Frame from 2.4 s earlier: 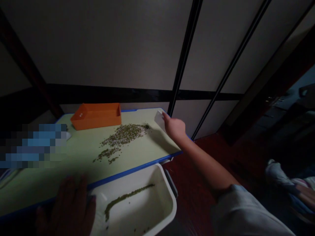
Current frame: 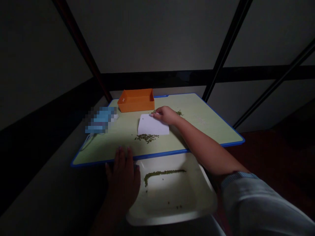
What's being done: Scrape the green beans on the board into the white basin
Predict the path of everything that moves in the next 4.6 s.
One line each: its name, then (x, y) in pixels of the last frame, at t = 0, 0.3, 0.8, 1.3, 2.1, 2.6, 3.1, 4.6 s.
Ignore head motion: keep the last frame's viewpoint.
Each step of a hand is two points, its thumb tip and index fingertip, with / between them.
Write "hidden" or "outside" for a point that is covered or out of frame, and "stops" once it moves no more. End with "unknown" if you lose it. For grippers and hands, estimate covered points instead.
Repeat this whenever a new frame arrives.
white plastic scraper: (153, 125) (156, 121) (162, 124) (166, 123) (170, 127) stops
right hand: (151, 115)/(159, 119) (154, 111)/(164, 116) (158, 112)/(169, 115) (162, 112)/(174, 115) (166, 117)/(177, 120) stops

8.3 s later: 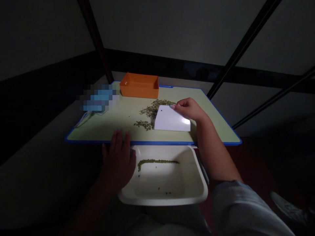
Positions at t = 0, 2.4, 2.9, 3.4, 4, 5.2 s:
white plastic scraper: (172, 119) (173, 128) (198, 121) (201, 120) (185, 123) (179, 155)
white plastic basin: (161, 176) (161, 176) (161, 176) (161, 176) (161, 176) (151, 182)
right hand: (170, 107)/(181, 113) (177, 142)/(169, 126) (200, 130)/(194, 116) (207, 129)/(200, 116) (198, 123)/(197, 126) (194, 150)/(192, 156)

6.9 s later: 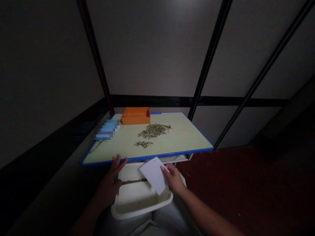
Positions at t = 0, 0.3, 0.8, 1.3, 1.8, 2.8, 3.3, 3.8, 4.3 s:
white plastic scraper: (154, 174) (158, 171) (158, 167) (161, 160) (165, 159) (165, 161) (166, 162) (165, 145) (157, 137)
white plastic basin: (140, 191) (139, 191) (129, 191) (141, 184) (146, 184) (144, 181) (144, 178) stops
left hand: (117, 179)/(126, 160) (117, 178)/(124, 159) (102, 180)/(112, 160) (116, 174)/(123, 156) (128, 166)/(129, 153) (130, 171)/(125, 158) (128, 172)/(127, 156) (127, 171)/(123, 156) (117, 178)/(124, 158)
right hand: (162, 166)/(164, 172) (167, 163)/(167, 169) (165, 160)/(163, 162) (170, 151)/(170, 157) (174, 153)/(174, 159) (174, 156)/(174, 163) (176, 159)/(175, 166) (174, 141)/(172, 142) (162, 131)/(165, 134)

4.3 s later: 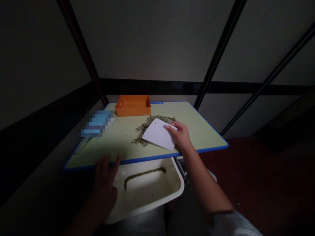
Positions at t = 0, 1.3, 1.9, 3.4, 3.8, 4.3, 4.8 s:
white plastic scraper: (159, 134) (161, 133) (161, 134) (167, 136) stops
white plastic basin: (145, 187) (151, 186) (152, 185) (147, 187) stops
left hand: (110, 184)/(118, 158) (117, 176)/(120, 157) (118, 174)/(121, 157) (111, 183)/(121, 159) stops

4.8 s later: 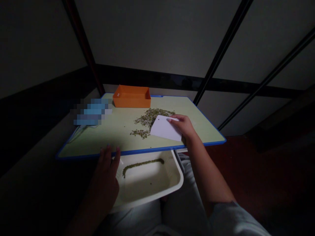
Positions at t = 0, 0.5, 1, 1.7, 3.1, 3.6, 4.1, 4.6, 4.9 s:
white plastic scraper: (165, 128) (164, 128) (162, 130) (162, 131) (163, 130) (162, 133) (155, 139) (164, 128) (162, 132)
white plastic basin: (145, 178) (145, 179) (140, 181) (136, 182) (130, 181) (132, 181) stops
left hand: (110, 174)/(119, 149) (108, 176)/(119, 151) (101, 180)/(118, 154) (101, 176)/(116, 153) (88, 178)/(110, 153) stops
right hand: (169, 120)/(168, 119) (167, 120)/(167, 119) (165, 122)/(165, 121) (165, 122)/(165, 122) (165, 122)/(165, 122) (164, 124)/(164, 123) (159, 129)/(159, 129) (168, 121)/(168, 120) (166, 123)/(166, 122)

